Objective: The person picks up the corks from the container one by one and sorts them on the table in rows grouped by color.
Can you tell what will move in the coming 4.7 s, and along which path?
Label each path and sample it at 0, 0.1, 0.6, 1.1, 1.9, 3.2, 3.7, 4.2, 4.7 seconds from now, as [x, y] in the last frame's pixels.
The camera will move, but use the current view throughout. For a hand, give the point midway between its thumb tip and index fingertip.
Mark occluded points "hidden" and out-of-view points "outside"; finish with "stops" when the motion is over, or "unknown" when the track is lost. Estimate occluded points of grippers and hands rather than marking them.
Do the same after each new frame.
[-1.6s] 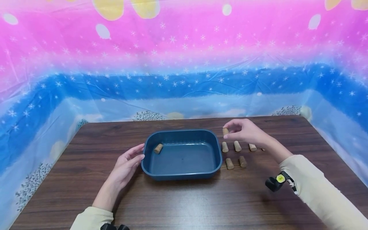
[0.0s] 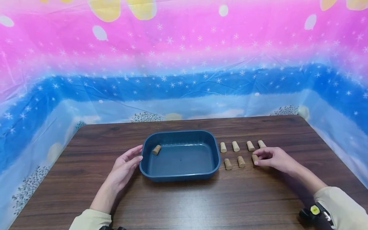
right hand: [247, 156] [247, 156] [248, 157] [247, 157] [249, 158] [194, 137] [174, 135] [161, 138] [153, 144]

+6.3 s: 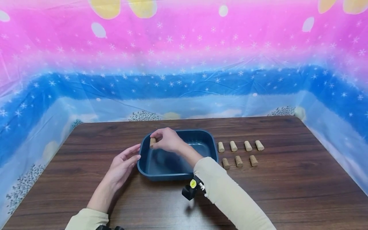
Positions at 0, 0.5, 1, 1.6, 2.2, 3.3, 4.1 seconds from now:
dark brown cork: [153, 142] [165, 137] [181, 136] [208, 136] [230, 140] [261, 152] [265, 160]
right hand: [150, 141] [162, 136] [177, 135] [203, 135] [224, 139] [253, 149] [258, 156]

